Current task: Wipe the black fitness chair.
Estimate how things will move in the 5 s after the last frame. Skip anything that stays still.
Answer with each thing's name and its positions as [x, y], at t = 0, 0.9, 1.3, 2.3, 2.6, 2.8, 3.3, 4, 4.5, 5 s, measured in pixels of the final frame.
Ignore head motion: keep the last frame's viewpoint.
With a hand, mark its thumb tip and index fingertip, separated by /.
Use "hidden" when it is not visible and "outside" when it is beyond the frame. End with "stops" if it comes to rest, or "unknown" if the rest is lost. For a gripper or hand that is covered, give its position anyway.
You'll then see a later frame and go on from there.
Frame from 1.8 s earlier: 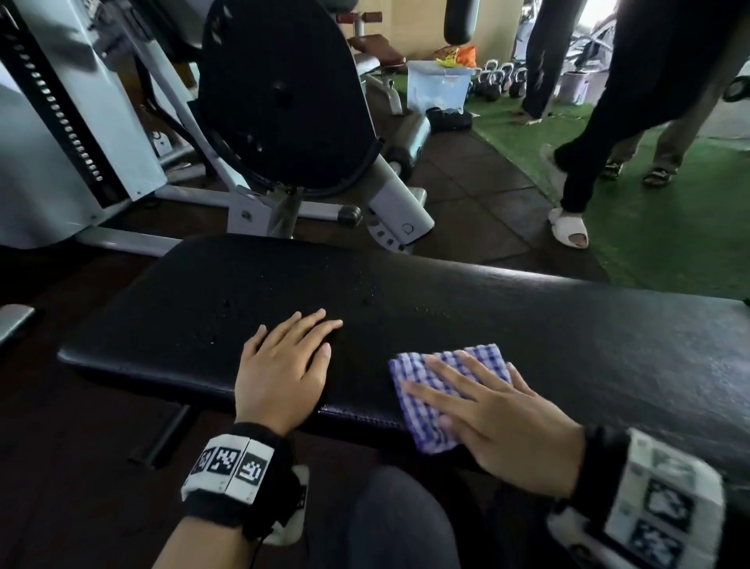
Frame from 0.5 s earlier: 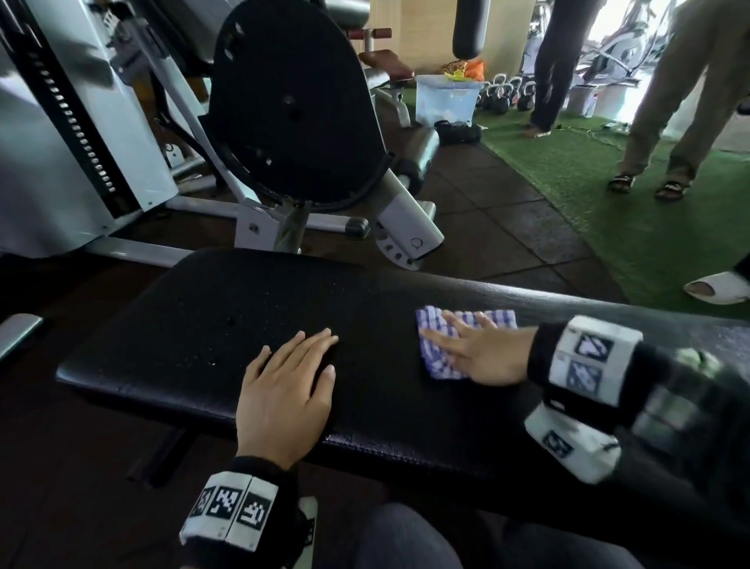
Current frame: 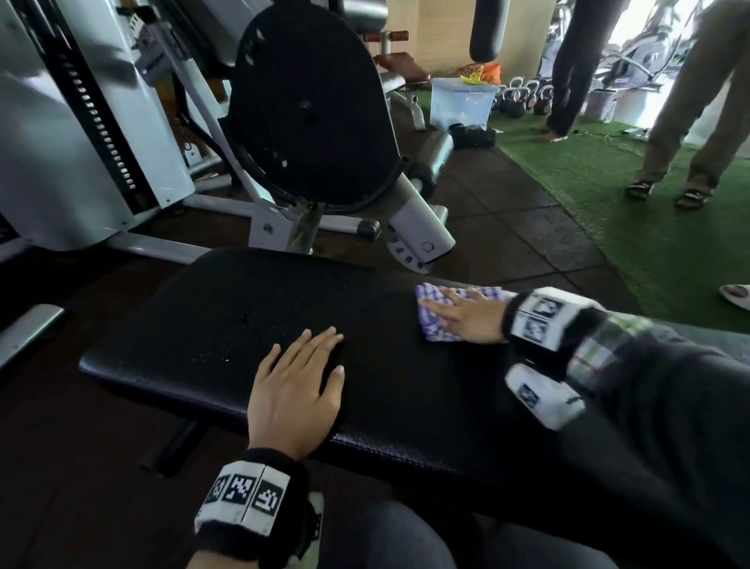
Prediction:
purple and white checkered cloth: [459, 312] [449, 299] [392, 279] [462, 284] [394, 276] [398, 277] [324, 274] [308, 288] [315, 272] [375, 302]
left hand: [337, 367]/[341, 333] [340, 365]/[339, 333] [341, 364]/[339, 336] [340, 366]/[339, 337] [341, 366]/[340, 339] [313, 361]/[313, 339] [264, 352]/[270, 331] [263, 354]/[270, 332] [263, 352]/[271, 330] [234, 353]/[236, 331]
right hand: [442, 319]/[425, 298] [426, 312]/[409, 295] [379, 286]/[362, 270] [441, 288]/[433, 280] [381, 275]/[378, 264] [385, 279]/[379, 260] [313, 286]/[297, 269] [302, 303]/[276, 293] [308, 279]/[289, 264] [369, 317]/[338, 305]

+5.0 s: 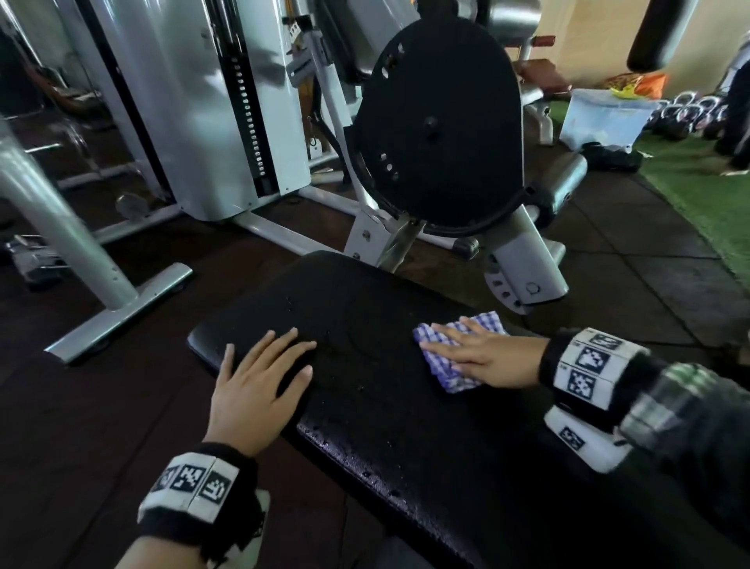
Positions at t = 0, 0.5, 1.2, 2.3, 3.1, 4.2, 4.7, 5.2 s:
purple and white checkered cloth: [462, 350] [415, 458] [446, 460] [336, 435] [362, 458] [451, 412] [435, 386] [408, 335]
left hand: [309, 369]/[316, 344] [301, 367]/[312, 342] [300, 366]/[311, 341] [292, 368]/[301, 337] [295, 361]/[302, 336] [294, 361]/[300, 334] [296, 356]/[299, 330] [283, 354]/[282, 338]
right hand: [452, 365]/[420, 342] [412, 489]/[361, 474] [452, 491]/[397, 480] [327, 484]/[278, 468] [357, 524]/[321, 509] [426, 427]/[401, 384] [420, 439]/[406, 398] [378, 350]/[386, 349]

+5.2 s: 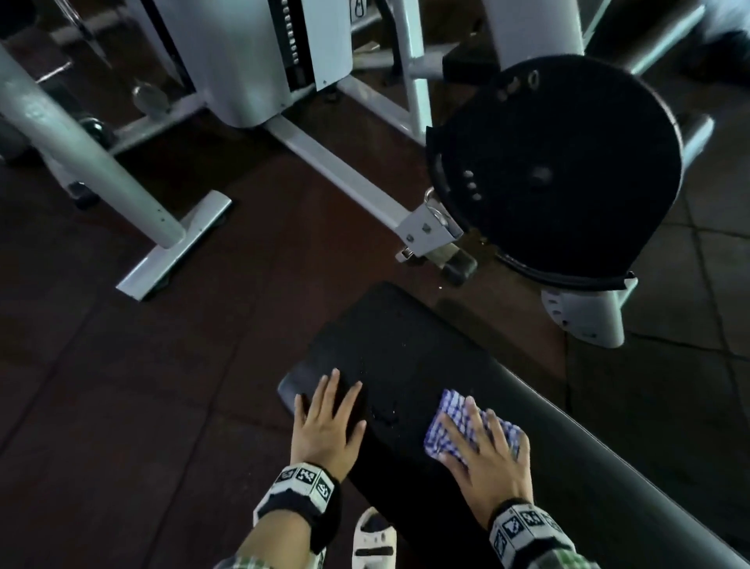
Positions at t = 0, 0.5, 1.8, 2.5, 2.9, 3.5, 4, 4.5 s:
purple and white checkered cloth: [470, 432] [430, 400] [407, 365] [449, 365] [412, 424] [417, 432] [389, 404] [394, 415]
left hand: [361, 431]/[355, 396] [357, 401]/[342, 372] [356, 403]/[340, 376] [333, 394]/[318, 362] [322, 394]/[318, 363] [323, 395]/[318, 363] [324, 394]/[318, 364] [433, 426]/[408, 393]
right hand: [446, 454]/[447, 429] [411, 428]/[396, 396] [392, 391]/[377, 362] [426, 381]/[425, 355] [401, 461]/[380, 427] [410, 473]/[385, 438] [376, 431]/[359, 403] [472, 395]/[469, 362]

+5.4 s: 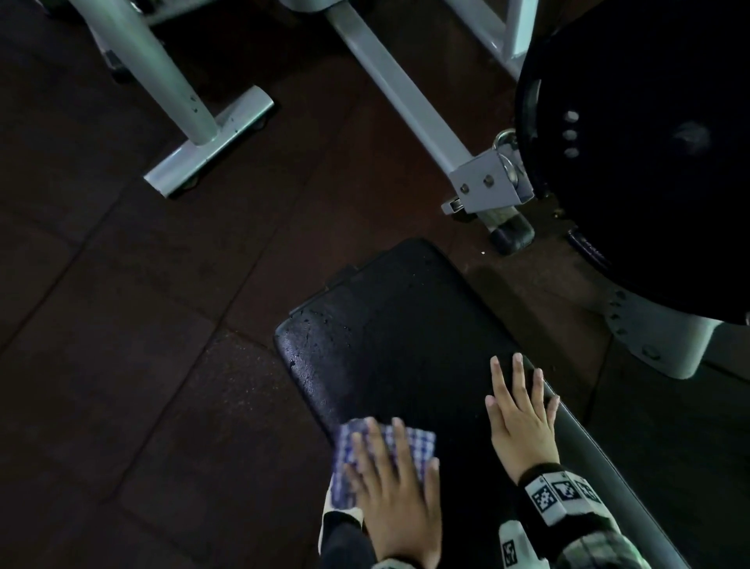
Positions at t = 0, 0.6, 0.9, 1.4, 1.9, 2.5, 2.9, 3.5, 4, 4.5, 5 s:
purple and white checkered cloth: [382, 465] [381, 462] [355, 381] [370, 378] [329, 364] [301, 359] [329, 305] [424, 304] [464, 308] [453, 280] [480, 326]
left hand: [431, 457]/[397, 423] [430, 456]/[396, 422] [396, 371]/[351, 347] [413, 395]/[400, 360] [375, 377]/[340, 342] [340, 364]/[298, 340] [370, 309]/[338, 286] [443, 334]/[445, 299] [485, 342]/[489, 317] [486, 301]/[483, 277] [439, 326]/[432, 281]
right hand: [491, 397]/[497, 358] [491, 397]/[498, 358] [491, 397]/[497, 358] [491, 398]/[499, 359] [490, 398]/[499, 359] [494, 397]/[496, 360] [487, 394]/[527, 357] [497, 391]/[521, 360] [507, 390]/[525, 362] [502, 394]/[526, 358] [470, 317]/[489, 290]

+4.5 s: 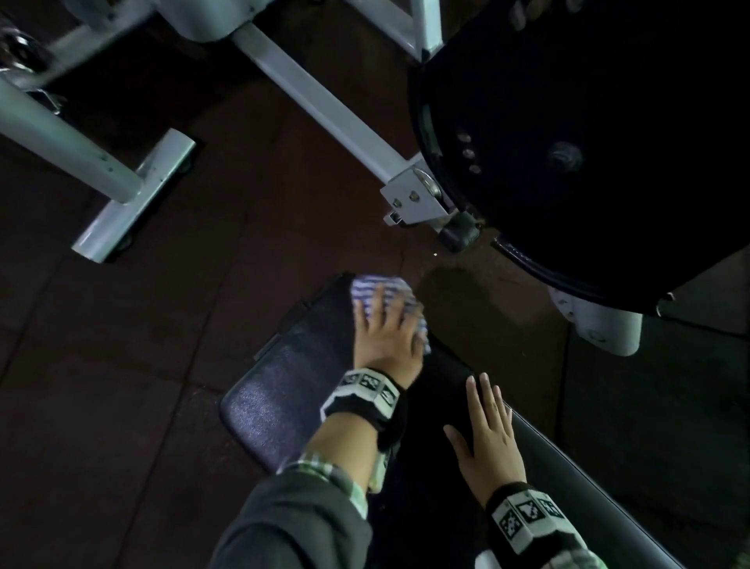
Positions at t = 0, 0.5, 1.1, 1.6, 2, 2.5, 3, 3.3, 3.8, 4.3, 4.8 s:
purple and white checkered cloth: [389, 314] [424, 354] [442, 370] [456, 376] [369, 302] [433, 354] [357, 296] [294, 334] [319, 313] [286, 340] [245, 390]
left hand: [422, 331]/[419, 303] [379, 369]/[368, 320] [341, 371]/[305, 339] [338, 373]/[311, 350] [329, 387]/[304, 343] [271, 394]/[235, 366] [273, 396]/[234, 365] [271, 398]/[243, 369] [278, 398]/[241, 368] [303, 328]/[297, 305] [276, 378]/[272, 358]
right hand: [450, 426]/[473, 378] [410, 350]/[427, 315] [428, 327]/[426, 332] [444, 352]/[447, 356] [360, 278]/[367, 268] [413, 323]/[413, 345] [338, 279]/[336, 281] [258, 355]/[267, 352] [283, 332]/[293, 330] [339, 320]/[320, 289] [344, 328]/[320, 293]

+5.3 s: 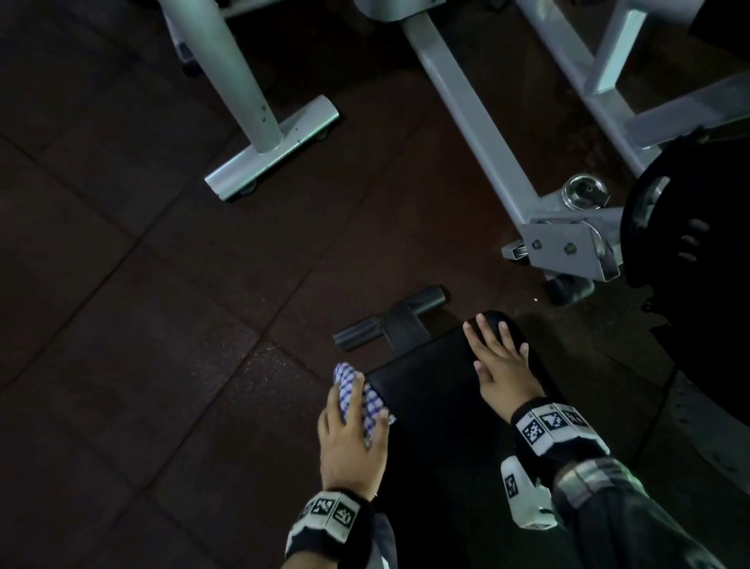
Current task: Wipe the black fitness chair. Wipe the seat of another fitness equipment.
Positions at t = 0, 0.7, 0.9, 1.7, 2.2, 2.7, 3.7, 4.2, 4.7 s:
purple and white checkered cloth: [361, 404] [382, 487] [367, 445] outside outside hidden hidden hidden hidden
left hand: [384, 416]/[361, 375] [412, 478]/[355, 451] [382, 433]/[338, 408] [434, 549]/[388, 523] [438, 557]/[397, 533] unknown
right hand: [482, 364]/[469, 320] [483, 410]/[475, 363] [487, 433]/[479, 384] [501, 472]/[490, 423] [507, 491]/[493, 439] unknown

